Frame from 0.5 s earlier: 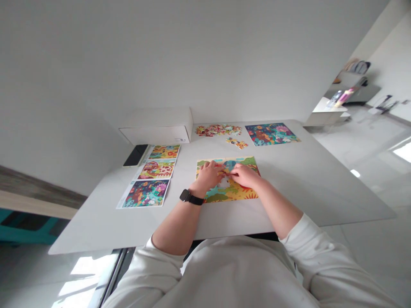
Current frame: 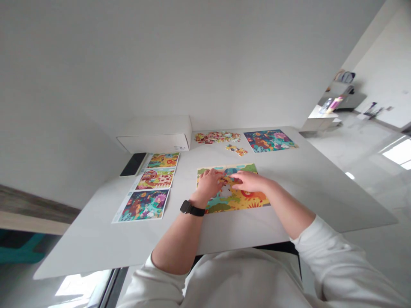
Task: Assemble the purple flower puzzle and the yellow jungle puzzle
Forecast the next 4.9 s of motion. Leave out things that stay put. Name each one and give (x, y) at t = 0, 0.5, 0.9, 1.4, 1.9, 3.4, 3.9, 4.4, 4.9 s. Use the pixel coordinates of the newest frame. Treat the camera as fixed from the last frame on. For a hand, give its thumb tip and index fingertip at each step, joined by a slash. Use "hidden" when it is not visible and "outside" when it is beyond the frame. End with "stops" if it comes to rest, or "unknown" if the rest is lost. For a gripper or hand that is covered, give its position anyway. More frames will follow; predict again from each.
orange and yellow jungle puzzle piece: (241, 151) (240, 152) (240, 151) (233, 162) (234, 170) (230, 174) (226, 175) (215, 179) (210, 179)
left hand: (224, 182)/(224, 176) (217, 174)/(220, 172) (213, 167)/(217, 165) (212, 160)/(212, 160) (223, 165)/(220, 166) (214, 165)/(215, 162) (219, 169)/(217, 167) (216, 170)/(214, 172) (205, 169)/(206, 170)
right hand: (232, 187)/(228, 180) (240, 154)/(245, 153) (240, 156)/(243, 150) (235, 161)/(234, 156) (236, 168)/(235, 164) (232, 171)/(230, 167) (230, 174)/(228, 168) (223, 177)/(218, 166) (218, 184)/(212, 178)

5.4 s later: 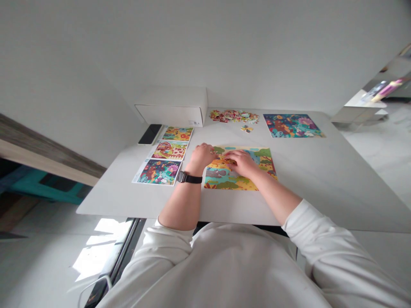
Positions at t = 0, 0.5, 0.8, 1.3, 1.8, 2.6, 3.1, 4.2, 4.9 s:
yellow puzzle piece with dark markings: (247, 129) (247, 129) (247, 129) (247, 129) (247, 129) (247, 129) (247, 129) (250, 126) (238, 150)
left hand: (217, 156)/(214, 152) (215, 156)/(214, 151) (216, 157)/(214, 150) (216, 157)/(214, 151) (217, 157)/(215, 150) (222, 154)/(214, 150) (213, 142)/(217, 142) (222, 144)/(222, 151) (232, 145)/(230, 149)
right hand: (227, 164)/(222, 160) (228, 164)/(222, 160) (229, 163)/(223, 161) (229, 165)/(223, 161) (229, 168)/(223, 163) (231, 171)/(224, 167) (256, 138)/(253, 136) (253, 129)/(253, 126) (244, 150)/(242, 149)

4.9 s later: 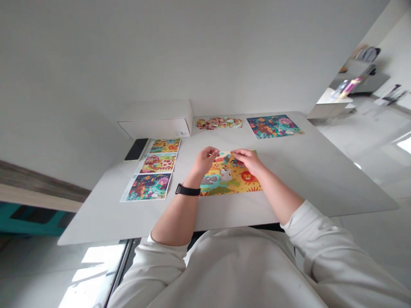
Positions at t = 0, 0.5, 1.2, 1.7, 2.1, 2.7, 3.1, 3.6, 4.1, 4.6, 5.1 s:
yellow puzzle piece with dark markings: (226, 155) (228, 158) (228, 159) (225, 164) (225, 165) (226, 168) stops
left hand: (220, 151)/(219, 154) (226, 160)/(222, 161) (222, 157)/(219, 163) (223, 158)/(219, 164) (224, 165)/(221, 166) (222, 171)/(221, 171) (222, 171)/(221, 171) (221, 171)/(219, 171) (221, 169)/(218, 169) (222, 174)/(219, 169) (217, 156)/(217, 155)
right hand: (231, 154)/(230, 154) (230, 156)/(229, 154) (229, 158)/(232, 157) (227, 169)/(229, 167) (228, 170)/(228, 169) (229, 172)/(227, 169) (229, 175)/(228, 171) (229, 178)/(228, 170) (230, 178)/(227, 173) (233, 178)/(232, 180) (230, 166)/(231, 157)

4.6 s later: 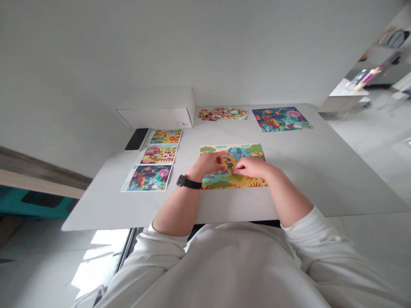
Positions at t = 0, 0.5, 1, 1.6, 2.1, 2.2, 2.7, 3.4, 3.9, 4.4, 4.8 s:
yellow jungle puzzle: (232, 167) (232, 167) (232, 167) (232, 167) (231, 166) (234, 165) (277, 159) (295, 145) (292, 138) stops
left hand: (223, 168)/(220, 163) (219, 149)/(219, 148) (231, 158)/(229, 149) (218, 173)/(217, 160) (200, 189)/(202, 167) (202, 188)/(205, 167) (245, 177)/(248, 162) (272, 165)/(271, 152) (269, 155)/(267, 145) (270, 156)/(268, 144) (270, 159)/(269, 145)
right hand: (234, 173)/(233, 175) (232, 160)/(233, 150) (232, 158)/(232, 149) (231, 160)/(232, 150) (253, 173)/(260, 156) (256, 179)/(262, 159) (304, 177)/(304, 163) (322, 162)/(323, 154) (318, 156)/(319, 149) (321, 155)/(321, 149) (327, 152)/(326, 146)

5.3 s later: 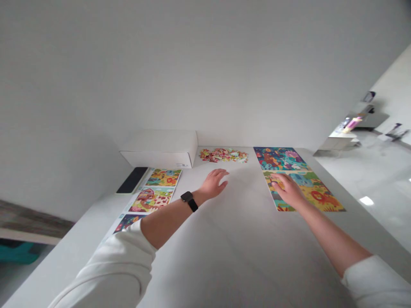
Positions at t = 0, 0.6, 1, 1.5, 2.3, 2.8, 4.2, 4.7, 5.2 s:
pile of loose red and green puzzle pieces: (223, 156) (224, 154) (224, 156) (222, 171) (221, 177) (225, 181) (222, 176) (224, 184) (224, 184)
pale green and red puzzle piece: hidden hidden hidden hidden hidden hidden (235, 175) (239, 183) (233, 202)
left hand: (226, 182)/(230, 174) (218, 154)/(217, 150) (221, 159)/(221, 152) (219, 181)/(222, 167) (215, 171)/(216, 165) (222, 174)/(222, 167) (222, 184)/(216, 170) (224, 180)/(224, 178) (235, 206)/(223, 204)
right hand: (273, 182)/(269, 176) (230, 157)/(231, 150) (226, 161)/(226, 153) (230, 177)/(226, 169) (225, 180)/(223, 172) (236, 179)/(236, 171) (237, 178)/(237, 173) (240, 189)/(242, 177) (235, 208)/(234, 196)

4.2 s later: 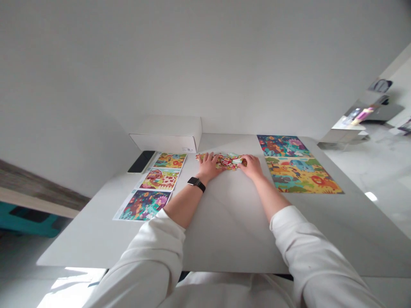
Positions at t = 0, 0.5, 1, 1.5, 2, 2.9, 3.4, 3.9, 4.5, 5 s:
pale green and red puzzle piece: (238, 161) (241, 164) (235, 181) (234, 181) (236, 181) (233, 186) (208, 172) (203, 177) (205, 175) (207, 176)
left hand: (225, 168)/(220, 156) (227, 160)/(227, 159) (236, 184)/(226, 184) (227, 173)/(228, 180) (235, 182)/(229, 184) (235, 191)/(235, 182) (209, 176)/(210, 170) (202, 178)/(207, 176) (200, 178)/(208, 177) (204, 169)/(198, 186)
right hand: (239, 163)/(239, 158) (242, 169)/(244, 159) (236, 186)/(236, 177) (237, 185)/(239, 183) (233, 191)/(235, 189) (235, 188)/(239, 186) (238, 184)/(238, 184) (237, 187)/(237, 185) stops

